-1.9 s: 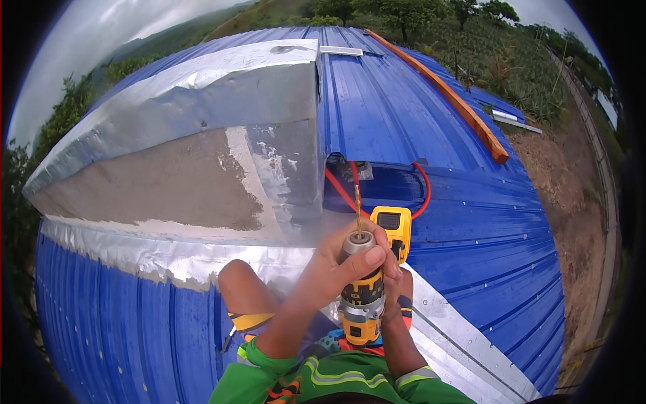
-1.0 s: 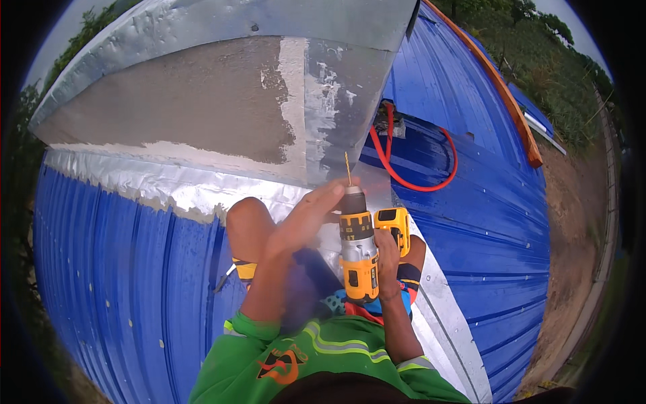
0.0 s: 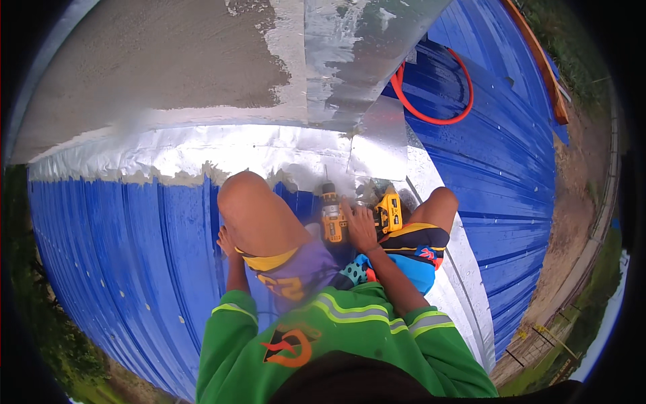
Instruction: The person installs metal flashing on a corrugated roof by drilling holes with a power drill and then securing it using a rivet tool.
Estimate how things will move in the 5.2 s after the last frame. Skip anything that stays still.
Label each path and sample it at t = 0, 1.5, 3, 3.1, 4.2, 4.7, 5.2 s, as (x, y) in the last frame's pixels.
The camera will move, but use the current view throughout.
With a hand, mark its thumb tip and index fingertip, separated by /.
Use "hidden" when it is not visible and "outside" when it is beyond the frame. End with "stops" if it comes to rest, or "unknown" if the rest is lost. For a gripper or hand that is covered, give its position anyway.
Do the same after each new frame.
left hand: (237, 229)/(229, 224) (270, 158)/(269, 148) (382, 147)/(386, 127) (386, 148)/(390, 128) (389, 147)/(390, 126) stops
right hand: (351, 220)/(348, 198) (424, 172)/(435, 161) (390, 65)/(392, 64) (394, 66)/(395, 65) (395, 93)/(397, 92) (394, 82)/(396, 81) (432, 123)/(432, 119)

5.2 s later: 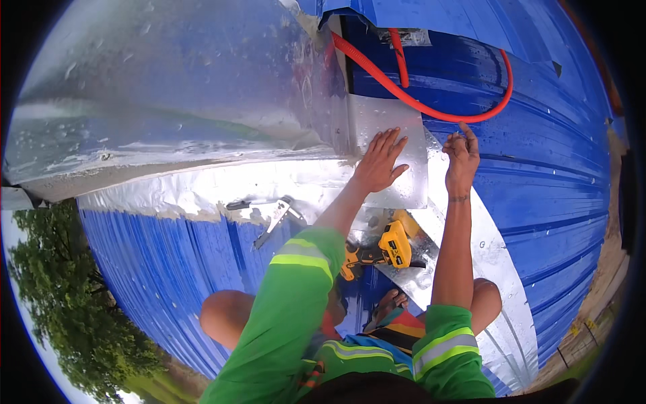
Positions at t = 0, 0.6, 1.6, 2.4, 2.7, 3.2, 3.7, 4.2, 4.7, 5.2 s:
silver hand rivet gun with black grips: (275, 214) (275, 214) (289, 231) (483, 216) (449, 217) (421, 247) (399, 238) (384, 236) (388, 220) (385, 223)
small metal rivet: hidden hidden (350, 199) hidden hidden (481, 245) (446, 227) (423, 220) (407, 180) hidden
left hand: (406, 168)/(407, 140) (286, 233)/(276, 210) (284, 254)/(283, 227) (469, 274)/(470, 239) (442, 269)/(441, 236) (403, 267)/(406, 239) (386, 258)/(386, 232) (374, 258)/(371, 232) (365, 246)/(366, 226) (362, 188)/(378, 178)
right hand: (457, 135)/(458, 126) (406, 217)/(405, 216) (399, 201)/(396, 192) (489, 227)/(482, 222) (481, 225)/(475, 221) (501, 255)/(502, 245) (458, 232)/(458, 221) (434, 226)/(432, 217) (416, 225)/(406, 199) (386, 233)/(385, 236)

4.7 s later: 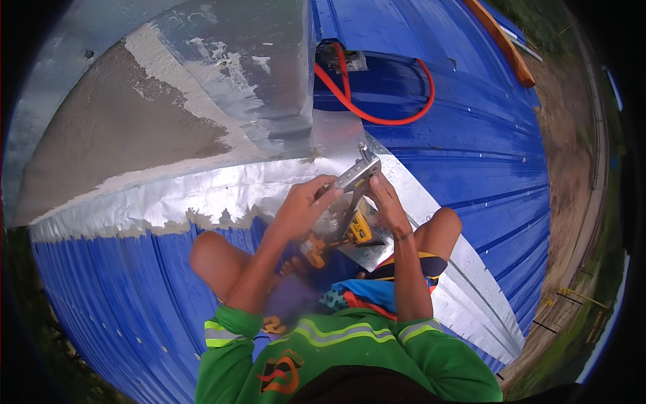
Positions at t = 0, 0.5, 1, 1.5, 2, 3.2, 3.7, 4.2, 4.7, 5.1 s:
silver hand rivet gun with black grips: (350, 180) (343, 197) (342, 194) (338, 191) (335, 193) (339, 193) (335, 196) (338, 192) stops
left hand: (339, 193)/(334, 185) (324, 166)/(334, 161) (324, 174)/(335, 171) (326, 183)/(337, 194) (336, 215)/(343, 222) (334, 211)/(340, 221) (328, 211)/(348, 223) (327, 215)/(347, 226) (331, 212)/(347, 224) (330, 211)/(346, 215)
right hand: (372, 176)/(360, 165) (347, 203)/(346, 207) (337, 193)/(345, 198) (332, 187)/(341, 192) (326, 182)/(343, 184) (326, 191)/(336, 198) (323, 196)/(331, 207) (327, 195)/(338, 204) (327, 192)/(332, 199) (321, 195)/(330, 203)

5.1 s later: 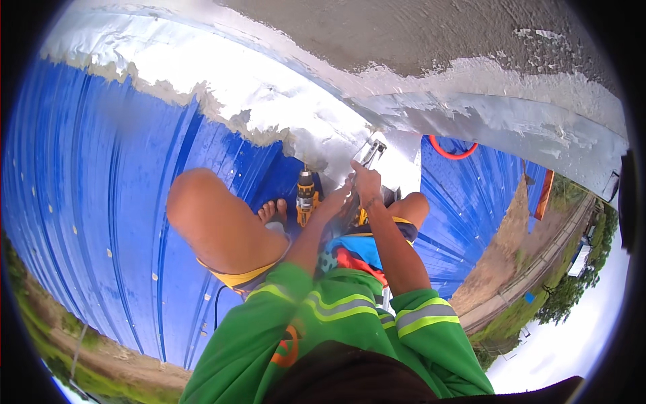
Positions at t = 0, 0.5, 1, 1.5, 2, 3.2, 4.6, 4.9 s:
yellow and black cordless drill: (316, 204) (316, 204) (316, 204) (316, 204) (316, 204) (316, 204) (319, 198) (359, 212)
silver hand rivet gun with black grips: (365, 166) (366, 163) (366, 162) (363, 164) (374, 163) (493, 264) (266, 161) (283, 171)
left hand: (349, 180)/(351, 188) (349, 179)/(353, 203) (353, 181)/(355, 194) (352, 185)/(354, 185) (348, 185)/(347, 196) (483, 271)/(470, 253) (204, 174)/(192, 174) (215, 156)/(211, 154)
right hand: (353, 161)/(352, 171) (354, 164)/(356, 173) (359, 160)/(358, 168) (355, 161)/(353, 175) (357, 160)/(355, 170) (483, 290)/(470, 285) (313, 204)/(317, 190) (355, 226)/(367, 199)

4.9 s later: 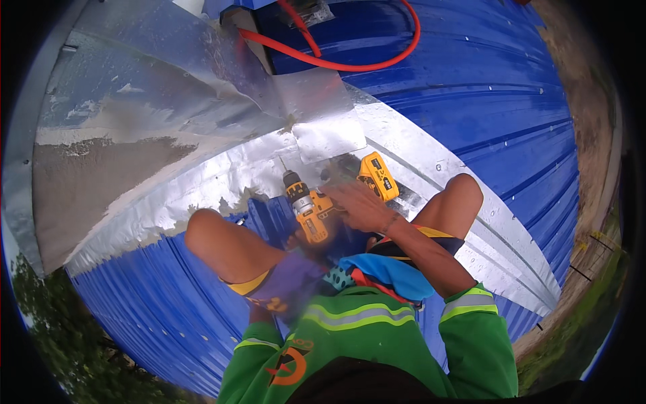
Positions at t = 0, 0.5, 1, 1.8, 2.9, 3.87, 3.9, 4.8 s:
yellow and black cordless drill: (333, 201) (427, 140) (436, 159) (429, 148) (394, 183) (410, 160) (410, 159) (409, 149)
left hand: (230, 240)/(233, 239) (322, 158)/(332, 139) (324, 147)/(352, 142) (328, 148)/(357, 138) (331, 158)/(359, 141) (336, 150)/(362, 139) (338, 147)/(361, 139) (342, 144)/(362, 140)
right hand: (344, 214)/(327, 185) (421, 160)/(417, 144) (429, 174)/(424, 150) (419, 149)/(415, 145) (383, 185)/(385, 180) (399, 165)/(399, 162) (397, 163)/(399, 161) (397, 157)/(398, 153)

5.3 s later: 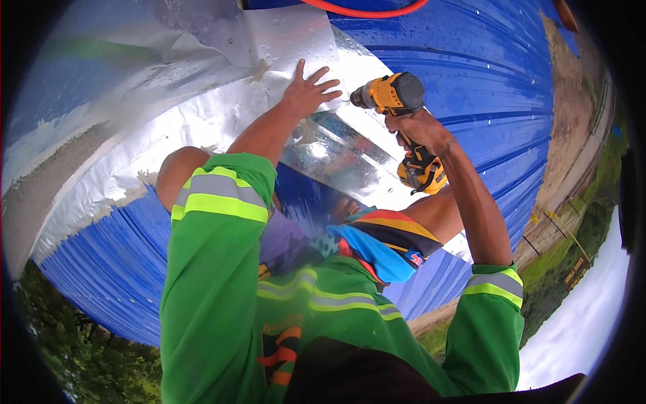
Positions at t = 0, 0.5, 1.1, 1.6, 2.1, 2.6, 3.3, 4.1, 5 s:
yellow and black cordless drill: (403, 118) (404, 113) (406, 117) (405, 121) (403, 122) (403, 123) (402, 118) (391, 126) (393, 126)

